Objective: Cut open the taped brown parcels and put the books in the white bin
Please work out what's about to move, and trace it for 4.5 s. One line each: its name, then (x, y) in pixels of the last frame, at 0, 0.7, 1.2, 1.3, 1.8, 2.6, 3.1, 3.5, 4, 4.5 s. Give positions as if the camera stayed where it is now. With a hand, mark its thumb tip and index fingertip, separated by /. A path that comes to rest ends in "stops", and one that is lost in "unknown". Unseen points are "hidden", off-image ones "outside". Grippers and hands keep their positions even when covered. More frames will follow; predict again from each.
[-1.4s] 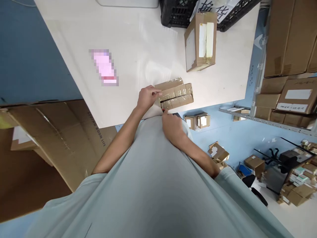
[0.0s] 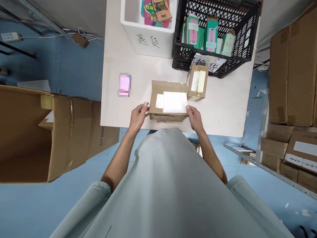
taped brown cardboard parcel: (168, 102) (162, 104) (160, 109) (161, 108) (162, 103) (162, 95) (166, 97) (161, 90) (165, 82) (165, 82)
thin white foam wrapping sheet: hidden hidden hidden hidden hidden (161, 86) (143, 85) (128, 63) (152, 91) (157, 94)
left hand: (147, 103)/(150, 105) (152, 108)/(150, 101) (148, 109)/(150, 107) (148, 107)/(150, 108) (155, 112)/(150, 106) (151, 88)/(154, 88) (136, 85)/(137, 86) (125, 76)/(122, 76) (153, 92)/(148, 94) (152, 96)/(152, 78)
right hand: (187, 106)/(184, 107) (177, 106)/(177, 106) (178, 108)/(178, 109) (175, 110)/(179, 109) (178, 101)/(178, 98) (179, 90)/(182, 85) (180, 90)/(179, 88) (171, 82)/(175, 73) (157, 97)/(163, 85) (160, 96)/(162, 99)

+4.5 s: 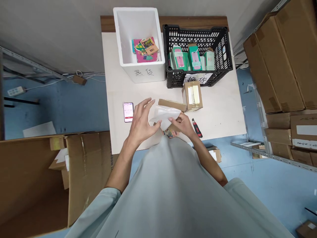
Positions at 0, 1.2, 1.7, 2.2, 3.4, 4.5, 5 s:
taped brown cardboard parcel: (173, 109) (169, 114) (163, 113) (155, 110) stops
small peach picture book: (170, 134) (170, 134) (170, 134) (170, 134) (189, 121) (171, 117) (164, 113)
thin white foam wrapping sheet: (164, 116) (153, 112) stops
left hand: (161, 120)/(158, 106) (157, 118)/(154, 111) (153, 115)/(151, 111) (155, 132)/(155, 129) (180, 129)/(178, 130) (163, 123)/(162, 120) (163, 122)/(163, 122)
right hand: (168, 118)/(168, 119) (183, 114)/(183, 114) (175, 114)/(175, 112) (180, 129)/(180, 130) (196, 121)/(193, 119) (179, 118)/(173, 115) (171, 117)/(172, 110)

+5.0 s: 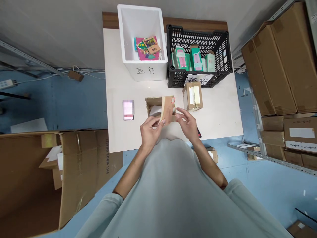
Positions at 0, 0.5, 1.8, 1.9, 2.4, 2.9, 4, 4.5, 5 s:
small peach picture book: (168, 110) (172, 114) (173, 111) (170, 114) (171, 114) (172, 121) (169, 121) (167, 129) (134, 53)
left hand: (166, 120)/(165, 120) (167, 124)/(166, 117) (177, 127)/(178, 123) (174, 124)/(173, 119) (167, 120)/(163, 116) (163, 119)/(162, 121) (165, 117)/(158, 126) (165, 131)/(164, 128) (113, 62)/(90, 26)
right hand: (175, 115)/(175, 109) (177, 116)/(175, 113) (174, 117)/(174, 113) (177, 116)/(175, 113) (182, 115)/(179, 111) (182, 119)/(183, 121) (180, 115)/(182, 123) (170, 129)/(172, 128) (163, 72)/(161, 53)

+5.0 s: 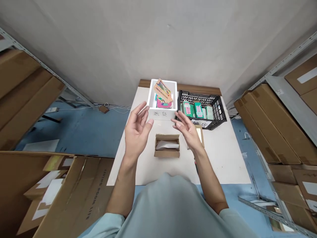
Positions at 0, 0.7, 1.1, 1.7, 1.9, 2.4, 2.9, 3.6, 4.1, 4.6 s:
taped brown cardboard parcel: (167, 146) (167, 146) (168, 145) (223, 195) (243, 223) outside outside hidden hidden hidden
taped brown cardboard parcel: (200, 137) (200, 137) (200, 137) (200, 137) (200, 137) (200, 137) (200, 137) (200, 137) (197, 136) (188, 137)
thin white foam wrapping sheet: (167, 145) (167, 145) (168, 147) (220, 197) (241, 226) outside outside hidden hidden hidden
left hand: (154, 120)/(147, 105) (149, 143)/(150, 146) (158, 141)/(160, 144) (202, 174)/(201, 168) (220, 198)/(216, 187) outside outside (192, 176)/(191, 171) (165, 155)/(166, 152) (173, 147)/(170, 143)
right hand: (177, 124)/(176, 112) (181, 149)/(182, 149) (180, 150)/(182, 149) (232, 214)/(227, 206) outside/(243, 233) outside outside (213, 181)/(211, 177) (197, 143)/(198, 145) (194, 142)/(193, 143)

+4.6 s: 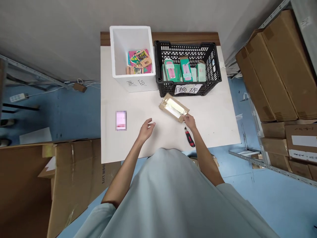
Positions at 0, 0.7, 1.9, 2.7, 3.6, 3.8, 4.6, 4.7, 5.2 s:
taped brown cardboard parcel: (174, 108) (162, 132) (160, 133) (160, 133) (160, 136) (160, 134) (157, 135) (157, 134) (162, 132)
left hand: (155, 122)/(153, 118) (158, 144)/(151, 135) (143, 147)/(145, 140) (143, 140)/(144, 137) (147, 139)/(148, 138) (150, 142)/(148, 137) (143, 139)/(143, 136) (143, 139)/(143, 137) (149, 141)/(149, 136)
right hand: (180, 114)/(181, 114) (177, 130)/(174, 130) (171, 143)/(170, 139) (174, 135)/(174, 133) (172, 130)/(172, 135) (174, 134)/(172, 133) (169, 133)/(171, 133) (169, 133)/(170, 132) (175, 132)/(176, 133)

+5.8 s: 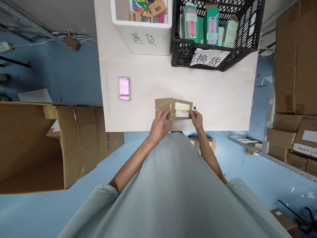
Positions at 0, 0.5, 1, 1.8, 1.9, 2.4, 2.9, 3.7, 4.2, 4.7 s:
taped brown cardboard parcel: (174, 109) (161, 109) (149, 110) (164, 117) (164, 118) (163, 103) (163, 106) (164, 107) stops
red and black utility knife: (195, 110) (195, 110) (195, 110) (195, 110) (195, 110) (195, 110) (195, 110) (184, 112) (118, 113) (108, 115)
left hand: (171, 119)/(172, 110) (146, 109)/(145, 111) (132, 112)/(132, 112) (150, 127)/(148, 128) (150, 128)/(149, 130) (147, 101)/(146, 102) (148, 106)/(147, 107) (150, 111)/(148, 106) (151, 112)/(151, 107) (152, 112)/(152, 106)
right hand: (191, 110)/(189, 112) (175, 110)/(176, 112) (142, 115)/(147, 114) (180, 126)/(180, 126) (180, 127)/(180, 128) (179, 101)/(179, 104) (179, 106)/(179, 108) (193, 116)/(195, 111) (163, 113)/(163, 110) (156, 112)/(160, 110)

